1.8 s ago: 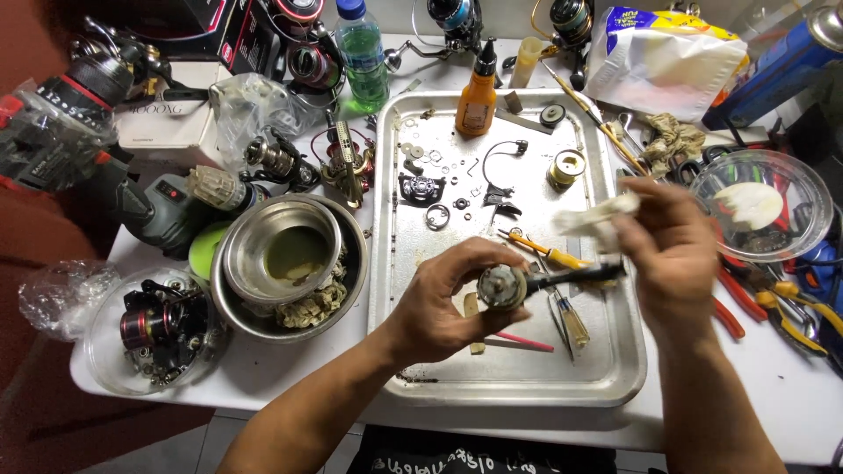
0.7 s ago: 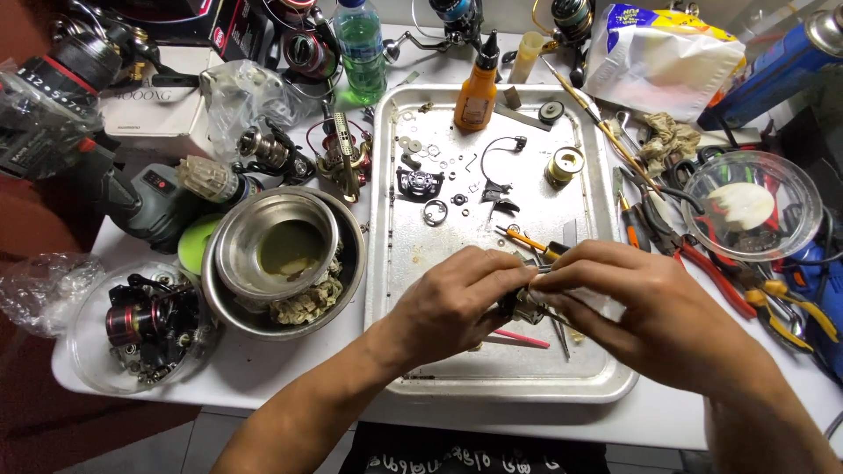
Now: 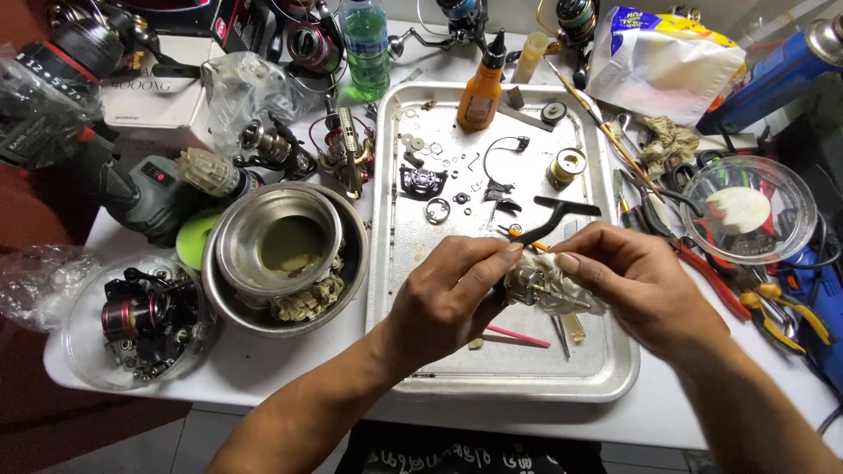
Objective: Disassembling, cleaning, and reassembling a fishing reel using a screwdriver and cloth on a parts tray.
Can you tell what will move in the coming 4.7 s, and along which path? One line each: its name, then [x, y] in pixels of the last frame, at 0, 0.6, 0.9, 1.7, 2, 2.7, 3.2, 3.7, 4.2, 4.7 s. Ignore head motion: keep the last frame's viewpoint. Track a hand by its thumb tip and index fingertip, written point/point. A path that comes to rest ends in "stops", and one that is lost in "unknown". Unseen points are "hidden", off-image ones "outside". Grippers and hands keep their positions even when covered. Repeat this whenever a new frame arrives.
black spinning reel body: [522, 259] [503, 247] [479, 226] [441, 189] [446, 196] [491, 234] [493, 247] [482, 230] [486, 232] [491, 237]
crumpled white wiping tissue: [556, 286] [534, 290] [602, 275] hidden hidden [660, 313] stops
small silver-black reel cover: [507, 208] hidden hidden [502, 201] [504, 200] [531, 251] [519, 266] [507, 274] [505, 275] [499, 274]
left hand: [516, 281]/[516, 246] [496, 251]/[498, 224] [498, 251]/[477, 217] [439, 194]/[437, 171] [436, 195]/[440, 179] [478, 228]/[493, 209] [480, 252]/[494, 222] [468, 236]/[480, 201] [474, 239]/[479, 205] [485, 248]/[483, 213]
right hand: [563, 262]/[550, 265] [542, 269]/[540, 264] [623, 265]/[624, 255] [513, 209]/[514, 191] [512, 207]/[518, 197] [528, 247]/[535, 237] [513, 254]/[526, 248] [515, 269]/[509, 263] [516, 270]/[512, 256] [506, 272]/[505, 265]

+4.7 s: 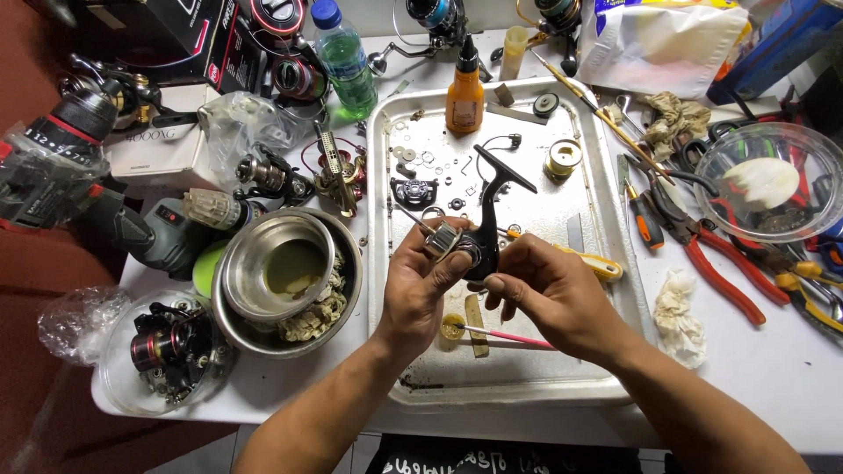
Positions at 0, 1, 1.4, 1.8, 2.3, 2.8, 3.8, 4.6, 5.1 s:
black spinning reel body: [470, 248] [487, 240] [370, 188] [315, 188] [323, 184] [401, 207] [414, 215] [407, 210] [404, 210]
yellow-handled screwdriver: [593, 263] [593, 263] [593, 263] [593, 263] [593, 263] [593, 263] [593, 263] [558, 245] [523, 261]
small silver-black reel cover: [477, 286] [498, 272] [431, 241] [352, 206] [360, 205] [431, 230] [442, 234] [433, 231] [430, 233]
left hand: [464, 260]/[462, 223] [487, 266]/[484, 224] [381, 218]/[365, 186] [329, 211]/[313, 189] [335, 207]/[317, 189] [410, 230]/[400, 200] [427, 237]/[412, 220] [417, 235]/[401, 217] [418, 236]/[396, 221]
right hand: [489, 281]/[490, 273] [496, 287]/[501, 238] [489, 263]/[499, 234] [406, 309]/[392, 291] [391, 292]/[372, 280] [484, 236]/[480, 234] [555, 267]/[568, 247] [561, 260]/[564, 243] [535, 278]/[531, 253]

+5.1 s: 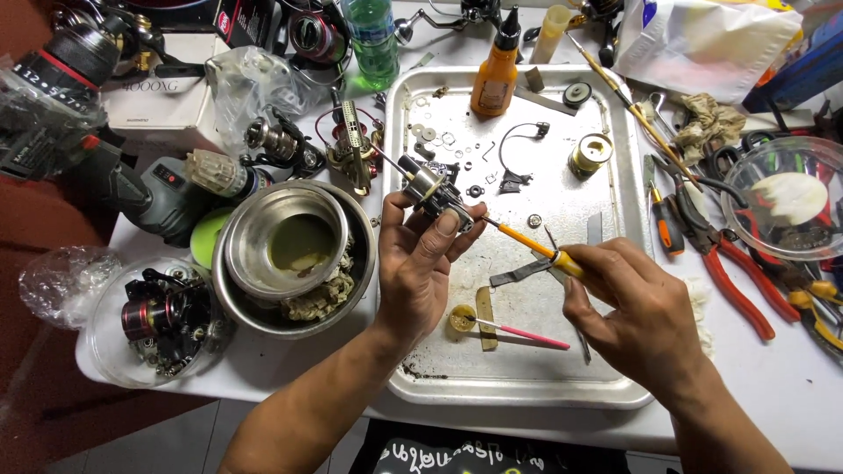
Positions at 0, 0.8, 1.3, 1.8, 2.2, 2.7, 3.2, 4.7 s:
black spinning reel body: [437, 194] [440, 200] [441, 198] [439, 196] [435, 192] [435, 194] [435, 194] [462, 209]
yellow-handled screwdriver: [558, 258] [566, 261] [569, 263] [567, 262] [565, 262] [568, 265] [573, 271] [608, 277]
small silver-black reel cover: [462, 220] [468, 224] [469, 222] [467, 219] [462, 217] [461, 218] [461, 220] [484, 240]
left hand: [450, 223]/[426, 204] [459, 232]/[434, 205] [459, 230]/[437, 201] [456, 224]/[433, 201] [451, 221]/[432, 195] [451, 221]/[435, 196] [451, 222]/[435, 197] [476, 245]/[459, 205]
right hand: [567, 277]/[566, 251] [575, 281]/[574, 252] [578, 279]/[578, 252] [579, 279]/[578, 251] [580, 280]/[579, 253] [580, 286]/[581, 254] [585, 293]/[585, 258] [624, 292]/[609, 261]

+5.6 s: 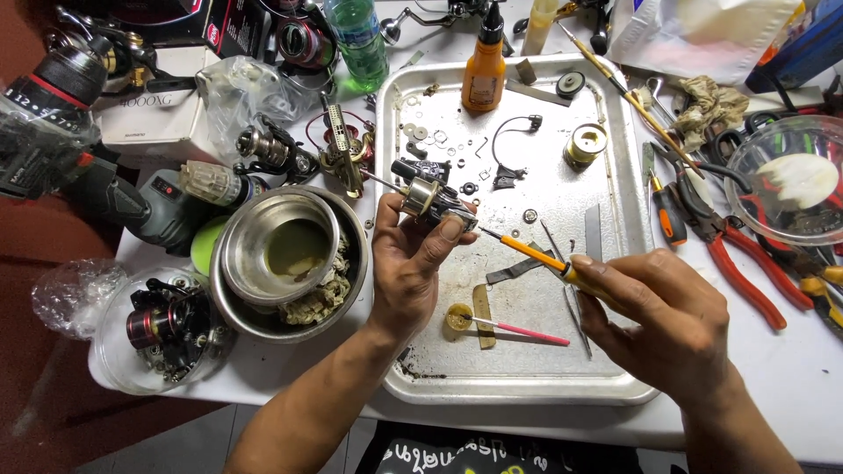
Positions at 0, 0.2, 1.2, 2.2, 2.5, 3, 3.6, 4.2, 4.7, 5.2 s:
black spinning reel body: [432, 201] [435, 203] [440, 216] [447, 217] [446, 215] [447, 214] [453, 216] stops
yellow-handled screwdriver: [566, 269] [565, 269] [561, 268] [543, 265] [555, 266] [554, 259] [539, 254] [548, 261] [550, 261] [545, 273]
left hand: [454, 230]/[428, 206] [461, 232]/[432, 210] [471, 246]/[435, 219] [482, 246]/[445, 221] [478, 242]/[440, 221] [479, 241]/[443, 219] [486, 243]/[453, 225] stops
right hand: [582, 290]/[581, 263] [580, 288]/[578, 262] [547, 293]/[567, 275] [555, 273]/[544, 283] [543, 284]/[553, 271] [545, 282]/[550, 270] [551, 272]/[547, 265] [540, 288]/[554, 272] [544, 280]/[546, 265] [538, 294]/[533, 278]

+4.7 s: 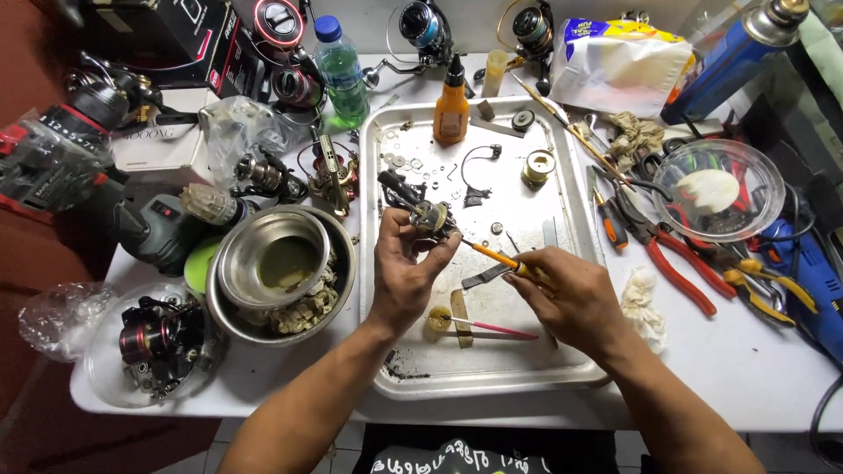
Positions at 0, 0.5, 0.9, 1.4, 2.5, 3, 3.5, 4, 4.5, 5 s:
black spinning reel body: [432, 220] [434, 222] [438, 221] [398, 199] [399, 198] [403, 200] [404, 202] [438, 212] [469, 245] [476, 269]
yellow-handled screwdriver: [518, 267] [515, 276] [503, 279] [560, 247] [552, 272] stops
white, blue and yellow tissue pack: [620, 67] [620, 67] [620, 67] [620, 67] [613, 61] [636, 26] outside [591, 69] [625, 67] [625, 67]
left hand: [454, 240]/[427, 228] [456, 244]/[429, 230] [458, 246]/[428, 230] [416, 220]/[391, 198] [420, 217]/[401, 186] [423, 221]/[404, 191] [423, 221]/[405, 195] [452, 236]/[444, 208] [443, 243]/[484, 238] [489, 284]/[494, 252]
right hand: [511, 274]/[512, 262] [507, 286]/[501, 273] [509, 292]/[497, 286] [550, 256]/[551, 242] [642, 47]/[640, 52] unknown

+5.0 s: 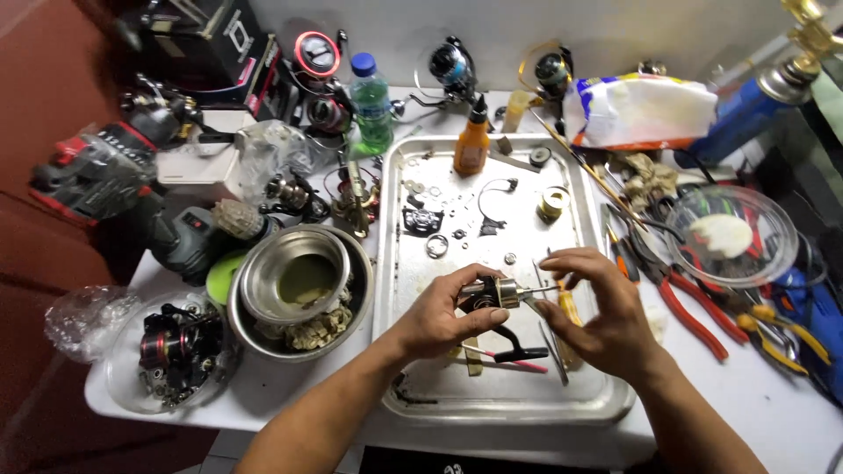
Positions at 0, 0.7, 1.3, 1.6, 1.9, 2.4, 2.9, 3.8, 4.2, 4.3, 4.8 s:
black spinning reel body: [493, 299] [494, 310] [493, 310] [490, 305] [481, 300] [462, 277] [470, 282] [473, 265] [475, 269] [478, 270] [480, 275]
left hand: [505, 315]/[510, 283] [508, 327]/[516, 298] [508, 328]/[514, 299] [505, 321]/[511, 293] [494, 313]/[500, 296] [472, 290]/[481, 280] [477, 282]/[482, 265] [483, 267]/[480, 258] [487, 279]/[484, 254] [490, 283]/[486, 257] [490, 287]/[489, 255]
right hand: [535, 304]/[544, 266] [531, 309]/[522, 311] [531, 306]/[522, 310] [529, 303]/[521, 307] [521, 299]/[524, 300] [508, 280]/[507, 273] [506, 269]/[516, 282] [511, 267]/[512, 260] [513, 269]/[509, 268] [515, 264]/[511, 271] [516, 271]/[516, 294]

